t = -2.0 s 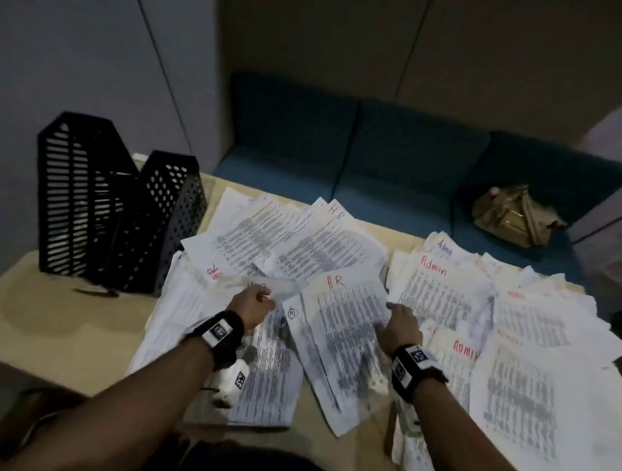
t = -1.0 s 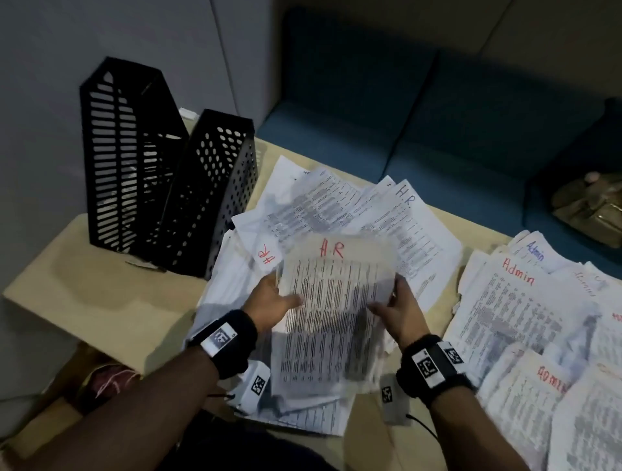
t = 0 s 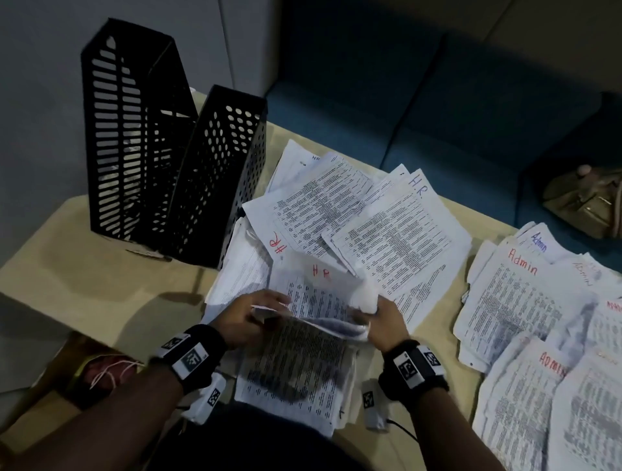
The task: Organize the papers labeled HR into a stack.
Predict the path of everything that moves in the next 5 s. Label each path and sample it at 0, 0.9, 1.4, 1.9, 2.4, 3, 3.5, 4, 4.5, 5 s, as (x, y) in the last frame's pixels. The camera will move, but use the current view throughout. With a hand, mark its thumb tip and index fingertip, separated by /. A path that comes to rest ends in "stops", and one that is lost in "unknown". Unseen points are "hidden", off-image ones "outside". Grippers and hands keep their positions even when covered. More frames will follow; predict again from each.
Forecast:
stack of HR papers: (301, 345) (352, 290) (317, 332) (316, 345) (313, 345) (301, 337) (305, 329) (303, 373) (313, 340) (310, 332)
sheets with blue HR label: (403, 241) (403, 241) (403, 241) (403, 241) (399, 220) (375, 222) (453, 187) (336, 280) (314, 322) hidden
left hand: (285, 327)/(290, 315) (276, 275)/(279, 272) (292, 288)/(288, 251) (294, 288)/(286, 250) (294, 296)/(293, 283) (273, 288)/(270, 281) (278, 280)/(278, 275) (293, 272)/(283, 260) (295, 273)/(284, 252) (295, 271)/(284, 247)
right hand: (353, 309)/(354, 309) (405, 250)/(406, 261) (361, 263)/(382, 247) (402, 257)/(422, 265) (407, 260)/(417, 264) (384, 258)/(392, 266) (464, 214)/(460, 235) (359, 306)/(374, 324) (358, 311)/(357, 278) (366, 271)/(382, 254)

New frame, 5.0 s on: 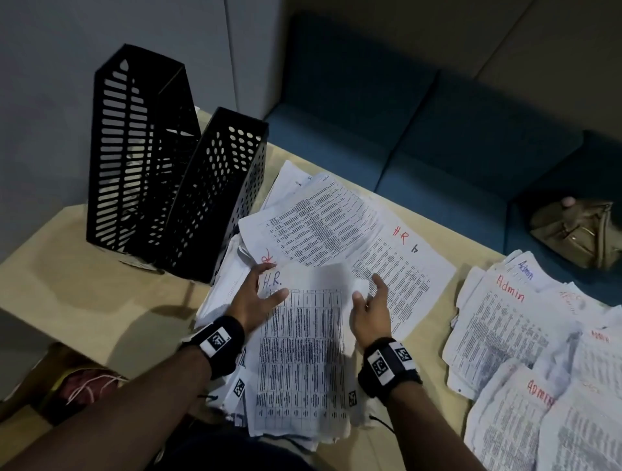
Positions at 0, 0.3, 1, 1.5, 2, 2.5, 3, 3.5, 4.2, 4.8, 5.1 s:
stack of HR papers: (299, 352) (301, 352) (296, 362) (297, 359) (302, 355) (302, 357) (308, 329) (321, 335) (321, 366) (321, 354) (326, 348)
sheets labeled HR b: (403, 272) (403, 272) (403, 272) (403, 272) (403, 272) (414, 266) (411, 267) (324, 331) hidden hidden hidden
left hand: (287, 289)/(277, 264) (297, 282)/(294, 255) (285, 284)/(274, 283) (288, 295)/(279, 284) (276, 298)/(272, 290) (274, 304)/(271, 298) (281, 280)/(277, 286) (287, 290)/(280, 268) (316, 314)/(311, 301) (296, 289)/(297, 284) (290, 271)/(303, 274)
right hand: (357, 291)/(374, 275) (346, 277)/(361, 258) (347, 276)/(345, 274) (358, 276)/(358, 278) (394, 302)/(427, 315) (436, 286)/(444, 286) (428, 282)/(439, 284) (351, 311)/(379, 298) (361, 272)/(359, 268) (356, 308)/(354, 303) (358, 322)/(363, 308)

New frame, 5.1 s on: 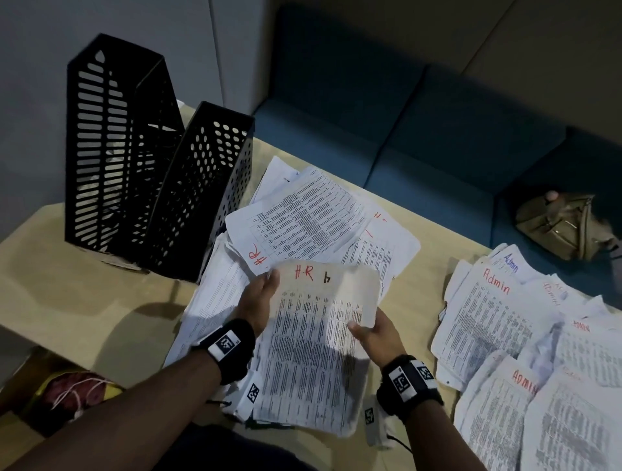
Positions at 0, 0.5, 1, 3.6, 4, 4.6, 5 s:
stack of HR papers: (316, 345) (413, 295) (415, 297) hidden (341, 391) (343, 353) (347, 357)
sheets with red HR label: (296, 218) (292, 237) (300, 237) (443, 322) (362, 342) (356, 348) hidden
left hand: (278, 268)/(292, 271) (273, 288)/(247, 278) (286, 246)/(275, 260) (389, 195)/(415, 190) (331, 264)/(333, 237) (335, 288)/(324, 298) (347, 294)/(328, 269)
right hand: (347, 318)/(353, 304) (458, 299)/(458, 301) (465, 298)/(464, 298) unknown

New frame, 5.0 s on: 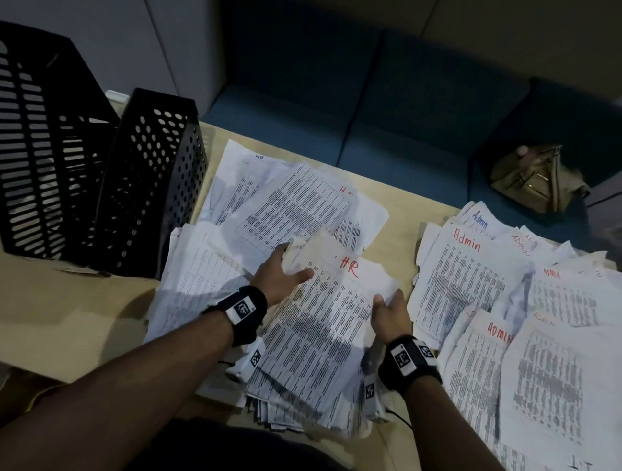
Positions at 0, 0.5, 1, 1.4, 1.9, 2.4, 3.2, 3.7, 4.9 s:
stack of HR papers: (323, 332) (333, 343) (333, 347) (316, 349) (334, 356) (321, 367) (340, 312) (371, 293) (393, 278)
sheets with small red HR label: (287, 209) (287, 209) (287, 209) (287, 209) (287, 209) (287, 209) (287, 209) (280, 221) (242, 322)
left hand: (314, 270)/(294, 248) (320, 248)/(328, 247) (315, 259)/(322, 247) (320, 259)/(335, 238) (325, 270)/(317, 269) (317, 273)/(325, 266) (292, 240)/(277, 225) (261, 257)/(240, 257) (253, 245)/(277, 251)
right hand: (378, 297)/(387, 291) (392, 291)/(396, 292) (394, 282)/(392, 281) (384, 289)/(383, 298) (390, 284)/(386, 274) (367, 292)/(366, 286) (369, 311)/(374, 313) (399, 299)/(400, 308) (422, 287)/(426, 296)

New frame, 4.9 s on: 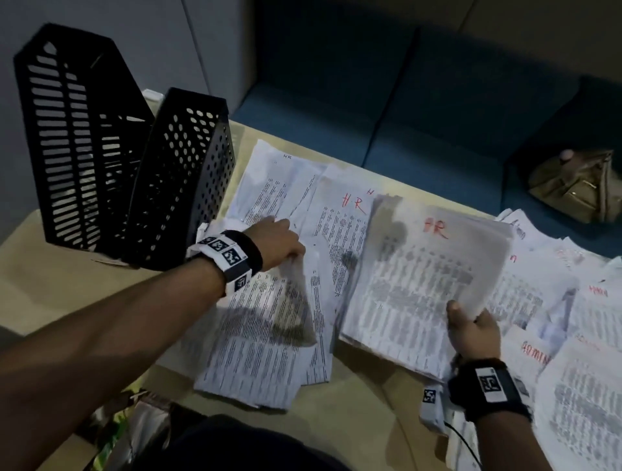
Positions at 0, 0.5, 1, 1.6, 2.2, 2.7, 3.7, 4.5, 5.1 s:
stack of HR papers: (420, 286) (389, 302) (357, 315) (376, 335) (371, 352) (369, 365) (361, 356) stops
sheets with small red HR label: (264, 325) (254, 325) (245, 333) (269, 295) (372, 362) hidden hidden hidden hidden
thick bundle of HR papers: (194, 340) (194, 340) (194, 340) (194, 340) (194, 340) (194, 340) (194, 340) (263, 354) (320, 267)
left hand: (276, 245)/(300, 253) (226, 290)/(208, 258) (238, 312)/(203, 290) (227, 242)/(233, 242) (351, 301)/(334, 264) (374, 275)/(369, 268) (308, 259)/(297, 236) (256, 298)/(232, 284) (249, 177)/(244, 176)
right hand: (451, 298)/(455, 308) (415, 316)/(418, 321) (391, 322)/(394, 329) (410, 346)/(412, 349) (409, 342)/(421, 332) (414, 344)/(427, 335) (397, 342)/(412, 334) stops

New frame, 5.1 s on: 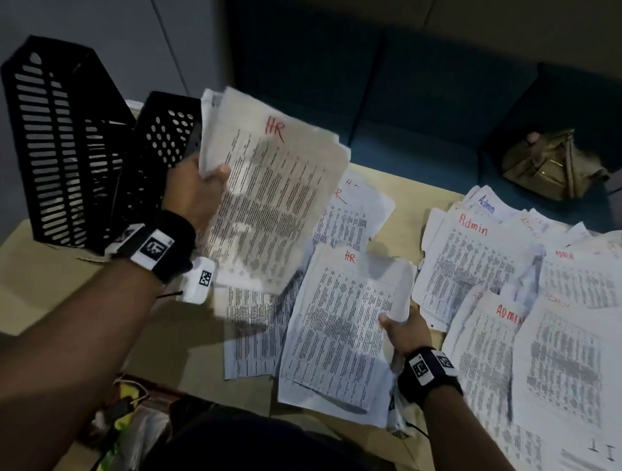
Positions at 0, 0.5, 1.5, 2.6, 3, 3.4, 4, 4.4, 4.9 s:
stack of HR papers: (345, 330) (348, 326) (339, 337) (334, 349) (331, 347) (332, 346) (339, 346) (354, 300) (364, 298)
thick bundle of HR papers: (267, 194) (343, 327) hidden hidden hidden hidden hidden hidden hidden
sheets with red H.R label: (255, 330) (255, 330) (255, 330) (255, 330) (255, 330) (255, 330) (255, 330) (255, 330) (269, 286)
left hand: (225, 165)/(222, 166) (326, 277)/(320, 273) (344, 239)/(342, 245) (338, 250)/(335, 239) (327, 248)/(321, 255) (335, 257)/(320, 239) (335, 279)/(316, 255) (297, 242)/(280, 229) (252, 265)/(240, 260)
right hand: (380, 315)/(395, 306) (404, 288)/(401, 299) (385, 270)/(394, 252) (369, 267)/(372, 263) (375, 276)/(377, 265) (371, 268)/(380, 254) (389, 268)/(402, 269) (383, 295)/(388, 291) (394, 298)/(397, 296)

